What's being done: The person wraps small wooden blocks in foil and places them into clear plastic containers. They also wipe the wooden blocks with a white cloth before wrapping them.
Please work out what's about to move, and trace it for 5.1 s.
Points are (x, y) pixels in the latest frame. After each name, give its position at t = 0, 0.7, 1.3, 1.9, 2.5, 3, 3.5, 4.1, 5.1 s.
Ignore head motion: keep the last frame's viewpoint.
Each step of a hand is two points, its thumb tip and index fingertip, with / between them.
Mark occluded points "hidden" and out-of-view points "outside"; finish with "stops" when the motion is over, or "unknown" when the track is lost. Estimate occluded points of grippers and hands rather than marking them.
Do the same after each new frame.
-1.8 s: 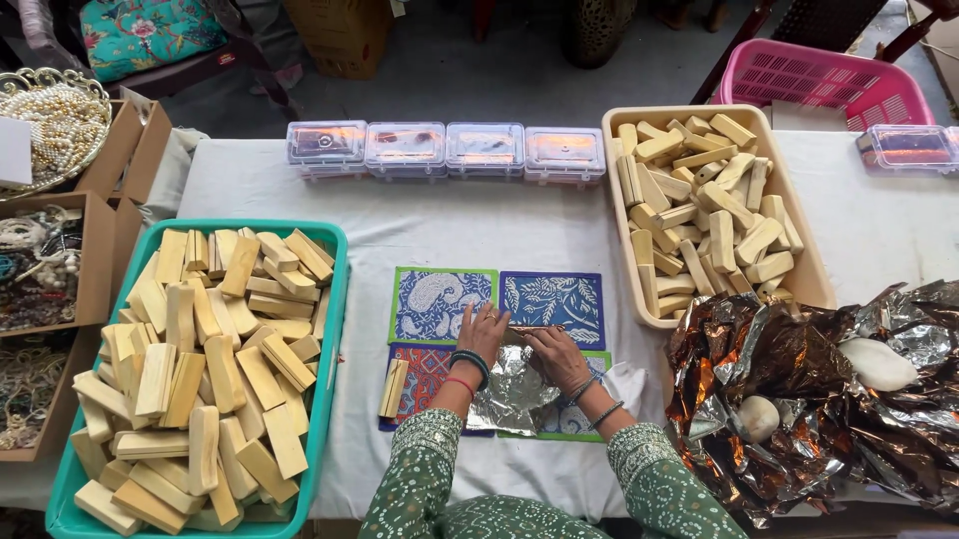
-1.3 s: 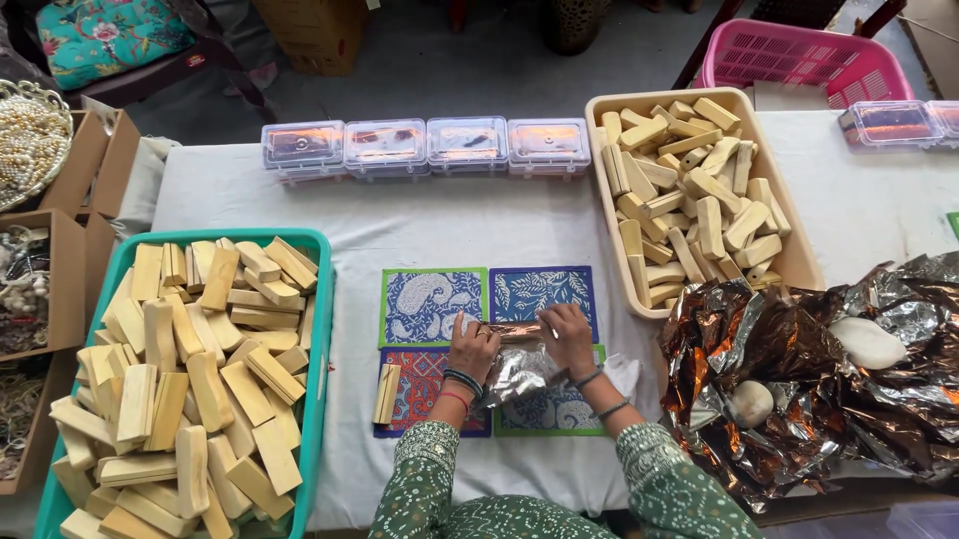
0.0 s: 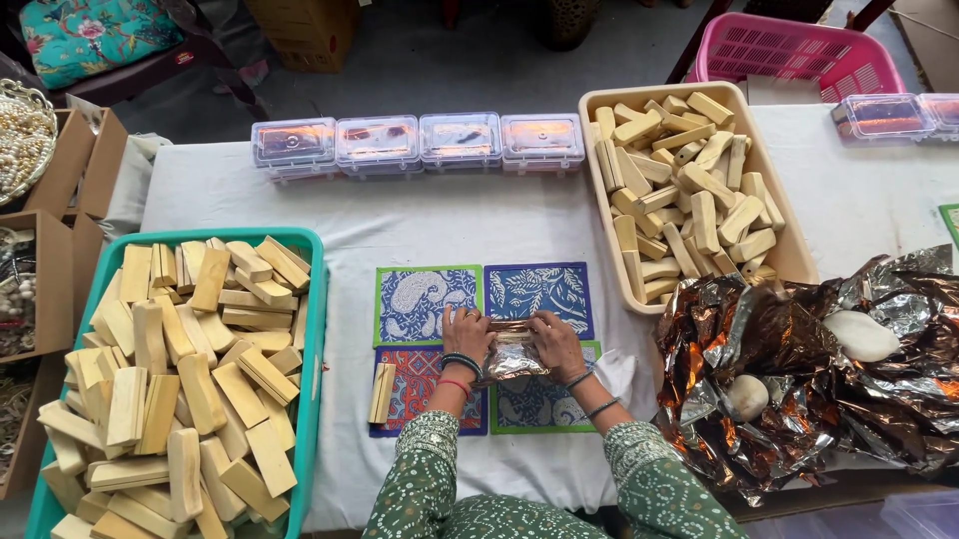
foil sheet wrapped around a wooden block: (512, 349) (507, 338) (510, 345) (500, 348) (500, 353) (499, 353) (494, 360) (496, 369) (516, 374)
left hand: (495, 333)/(488, 321) (494, 334)/(486, 324) (486, 329)/(487, 328) (488, 393)/(492, 380) (492, 395)/(496, 347) (489, 387)/(490, 352) (501, 412)/(507, 396) (523, 435)/(528, 404) (494, 344)/(496, 339)
right hand: (532, 336)/(529, 325) (520, 326)/(520, 319) (521, 335)/(525, 325) (522, 343)/(514, 325) (522, 350)/(516, 335) (522, 350)/(516, 334) (518, 355)/(516, 339) (518, 360)/(511, 335) (544, 361)/(537, 343)

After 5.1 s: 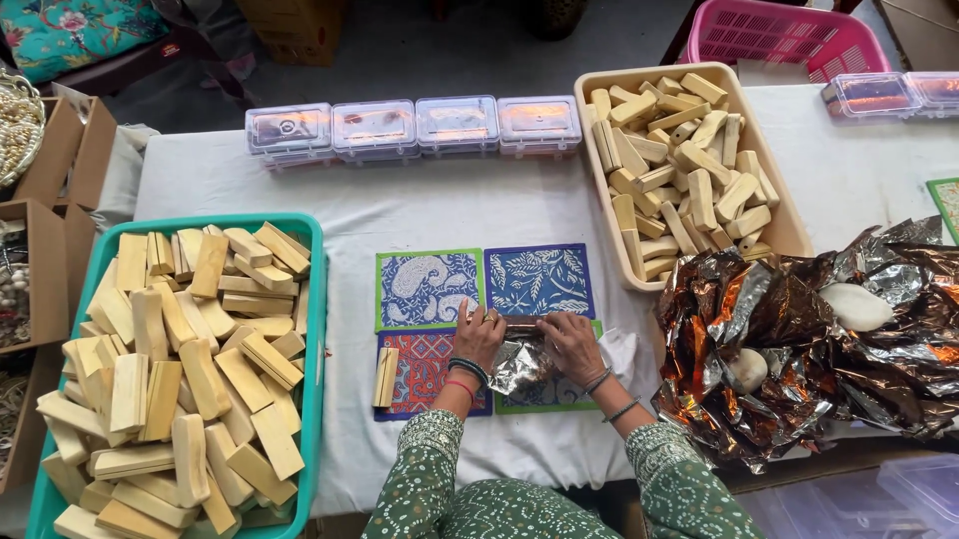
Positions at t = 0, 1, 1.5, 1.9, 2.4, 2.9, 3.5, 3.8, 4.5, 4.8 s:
foil sheet wrapped around a wooden block: (518, 353) (502, 353) (505, 354) (502, 349) (503, 357) (501, 362) (500, 365) stops
left hand: (495, 325)/(497, 321) (532, 412)/(522, 386) (487, 331)/(465, 325) (455, 324)/(450, 334) (527, 418)/(525, 388) (538, 428)/(547, 388) (548, 449)/(548, 398) stops
right hand: (546, 340)/(539, 322) (519, 344)/(518, 326) (521, 346)/(515, 327) (521, 346)/(516, 327) (524, 345)/(517, 326) (521, 344)/(520, 331) (522, 348)/(522, 335) (522, 359)/(521, 344) (523, 359)/(521, 344) (523, 367)/(519, 348)

